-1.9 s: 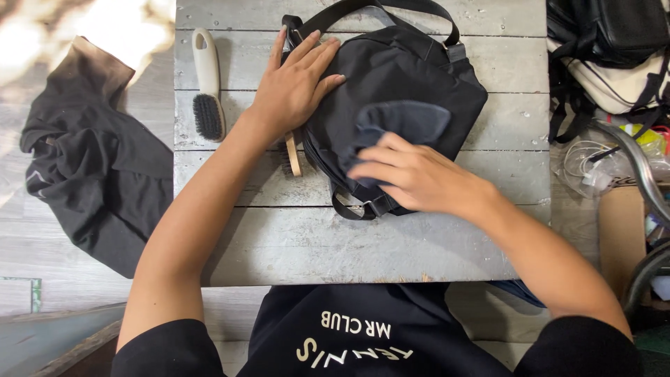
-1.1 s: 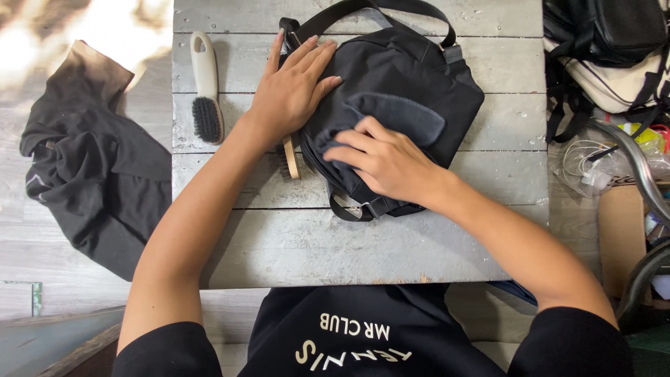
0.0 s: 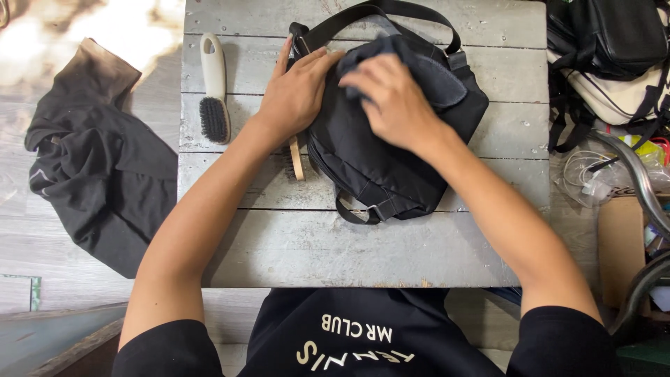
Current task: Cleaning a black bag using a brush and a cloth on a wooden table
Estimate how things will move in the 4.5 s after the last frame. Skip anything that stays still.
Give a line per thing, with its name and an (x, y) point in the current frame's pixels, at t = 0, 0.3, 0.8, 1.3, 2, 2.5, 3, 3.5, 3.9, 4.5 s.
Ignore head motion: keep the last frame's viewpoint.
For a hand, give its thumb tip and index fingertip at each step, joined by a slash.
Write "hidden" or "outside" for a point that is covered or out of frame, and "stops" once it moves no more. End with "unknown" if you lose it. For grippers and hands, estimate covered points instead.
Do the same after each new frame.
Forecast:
blue-grey cloth: (406, 71) (418, 98) (406, 113) (453, 98) (500, 63) (508, 79) stops
small wooden brush: (294, 159) (294, 159) (294, 159) (294, 159) (266, 166) (312, 160) (413, 172) (410, 175) (426, 176) (462, 161)
left hand: (321, 76)/(343, 53) (322, 76)/(343, 53) (323, 75)/(344, 52) (323, 74)/(342, 55) (281, 117)/(276, 121) (333, 127)/(306, 134) (404, 132)/(398, 156) (376, 118)/(360, 121) stops
right hand: (367, 96)/(345, 82) (394, 127)/(361, 118) (388, 144)/(360, 134) (448, 99)/(443, 82) (480, 66)/(507, 32) (435, 106)/(441, 84) (397, 165)/(390, 157) (418, 195)/(401, 162) (452, 189)/(434, 172) (495, 177)/(462, 150)

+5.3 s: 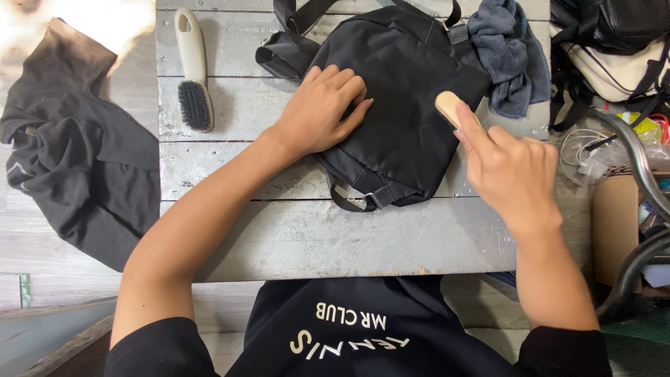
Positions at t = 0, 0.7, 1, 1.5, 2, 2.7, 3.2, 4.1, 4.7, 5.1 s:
black backpack: (396, 101) (386, 98) (388, 93) (384, 91) (391, 100) (394, 100) (395, 96) (391, 89) stops
small wooden brush: (456, 113) (426, 92) (421, 97) (418, 98) (421, 99) (401, 136) (420, 119) (412, 117) (410, 165) (410, 155)
left hand: (369, 101)/(353, 103) (373, 198)/(376, 177) (373, 171)/(384, 155) (351, 195)/(347, 174) (386, 189)/(388, 177) (347, 122)/(347, 91) (378, 61)/(358, 9) (339, 58)/(350, 20) (375, 122)/(392, 89) (374, 112)/(393, 91)
right hand: (467, 133)/(461, 106) (435, 109)/(429, 81) (431, 114)/(423, 89) (430, 116)/(418, 89) (434, 116)/(422, 91) (385, 195)/(401, 122) (391, 166)/(423, 116) (402, 157)/(410, 110) (424, 174)/(408, 158) (421, 165)/(411, 143)

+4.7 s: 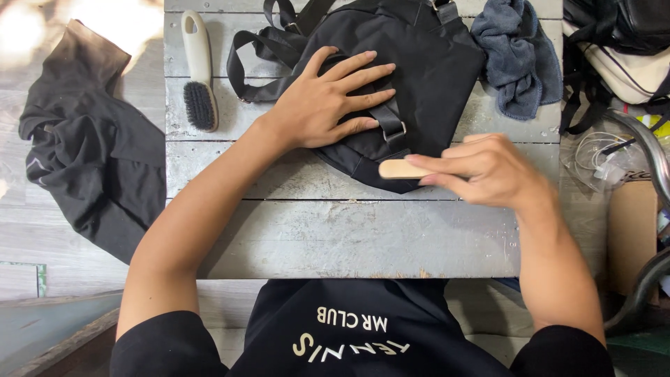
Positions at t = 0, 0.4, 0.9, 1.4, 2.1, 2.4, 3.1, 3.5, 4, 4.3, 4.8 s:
small wooden brush: (410, 169) (411, 158) (390, 191) (420, 157) (389, 160) (377, 165) (360, 150) (354, 175) (365, 162) (345, 169) (338, 161)
left hand: (375, 124)/(393, 91) (375, 114)/(395, 94) (376, 112)/(393, 93) (375, 111)/(392, 93) (375, 111)/(393, 93) (376, 97)/(386, 49) (356, 77)/(328, 34) stops
right hand: (425, 178)/(409, 162) (423, 168)/(411, 147) (407, 195)/(387, 187) (436, 168)/(429, 147) (402, 171)/(399, 152) (390, 173)/(386, 159) (374, 164)/(369, 137) (370, 188)/(352, 159) (383, 170)/(372, 147) (365, 176)/(354, 155) (357, 168)/(345, 149)

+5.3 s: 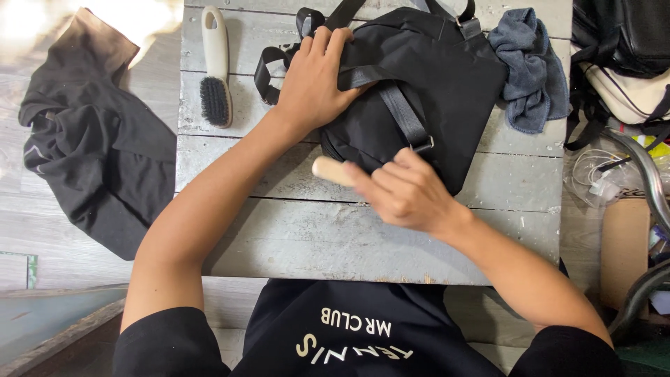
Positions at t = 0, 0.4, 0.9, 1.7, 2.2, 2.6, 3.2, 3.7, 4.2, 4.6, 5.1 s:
small wooden brush: (339, 172) (395, 138) (383, 155) (357, 168) (348, 169) (465, 74) (371, 154) (340, 159) (325, 219) (325, 232) (338, 239)
left hand: (374, 82)/(350, 39) (375, 82)/(351, 43) (375, 84)/(353, 41) (375, 82)/(351, 38) (378, 79)/(354, 41) (350, 78)/(357, 67) (351, 89)/(355, 68) (353, 90)/(355, 68) (356, 88)/(358, 68) (354, 90)/(358, 67) (366, 92)/(359, 67)
right hand: (356, 182)/(346, 162) (413, 151)/(406, 131) (399, 168)/(389, 145) (376, 181)/(365, 161) (365, 181)/(357, 158) (478, 105)/(487, 77) (388, 170)/(384, 148) (362, 169)/(353, 153) (342, 225)/(331, 208) (344, 231)/(337, 220) (471, 110)/(466, 108)

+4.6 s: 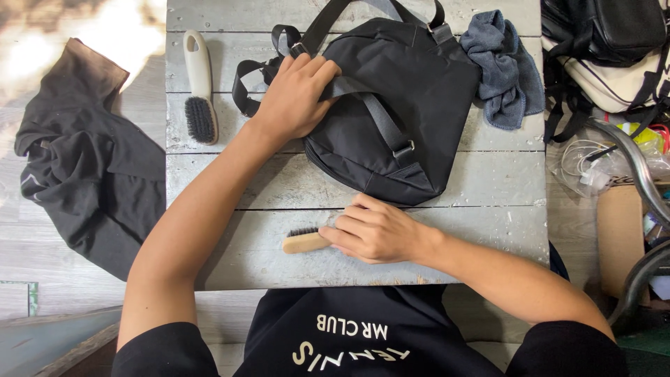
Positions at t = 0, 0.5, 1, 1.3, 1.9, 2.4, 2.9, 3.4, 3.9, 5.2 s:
black backpack: (389, 110) (391, 109) (390, 108) (389, 106) (389, 98) (398, 95) (397, 93) (393, 89) (390, 90) (386, 110)
blue-grey cloth: (501, 68) (501, 68) (496, 52) (357, 130) (389, 181) (352, 149) (407, 164) (357, 135) (497, 34) (523, 73)
small wooden brush: (314, 240) (327, 245) stops
left hand: (332, 100)/(333, 78) (344, 101)/(334, 78) (353, 93)/(338, 82) (352, 90)/(337, 84) (350, 90)/(337, 81) (354, 89)/(342, 83) (353, 88)/(341, 83) (352, 94)/(340, 87) (326, 245)/(327, 220) (301, 69)/(267, 44)
right hand: (330, 237)/(322, 228) (440, 112)/(436, 110) (519, 46)/(518, 39) (378, 167)/(372, 133) (411, 178)/(408, 185) (326, 155)/(322, 156) (412, 173)/(410, 169) (387, 124)/(375, 116) (488, 42)/(503, 15) (432, 52)/(467, 56)

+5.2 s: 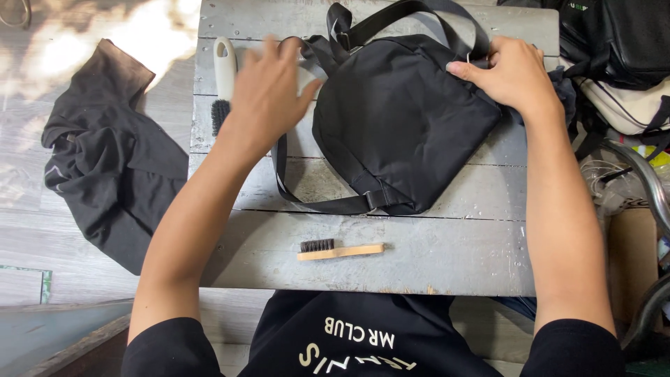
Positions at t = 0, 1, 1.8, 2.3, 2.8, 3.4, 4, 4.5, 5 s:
black backpack: (402, 121) (388, 96) (377, 106) (362, 105) (365, 100) (365, 100) (369, 97) (358, 85) (358, 80)
white plastic brush with black bristles: (223, 86) (223, 86) (223, 86) (223, 86) (229, 88) (227, 25) (434, 112) (457, 111) (427, 150)
left hand: (324, 79)/(293, 53) (306, 80)/(288, 76) (300, 65)/(292, 57) (326, 91)/(312, 55) (263, 78)/(217, 63) (236, 55)/(217, 39) (413, 151)/(411, 62) (373, 186)/(409, 118) (375, 186)/(397, 112)
right hand: (450, 68)/(484, 73) (464, 110)/(478, 96) (447, 129)/(460, 108) (428, 161)/(441, 136) (460, 110)/(497, 83) (433, 137)/(439, 128) (437, 134)/(445, 111) (448, 129)/(471, 123) (426, 164)/(440, 148)

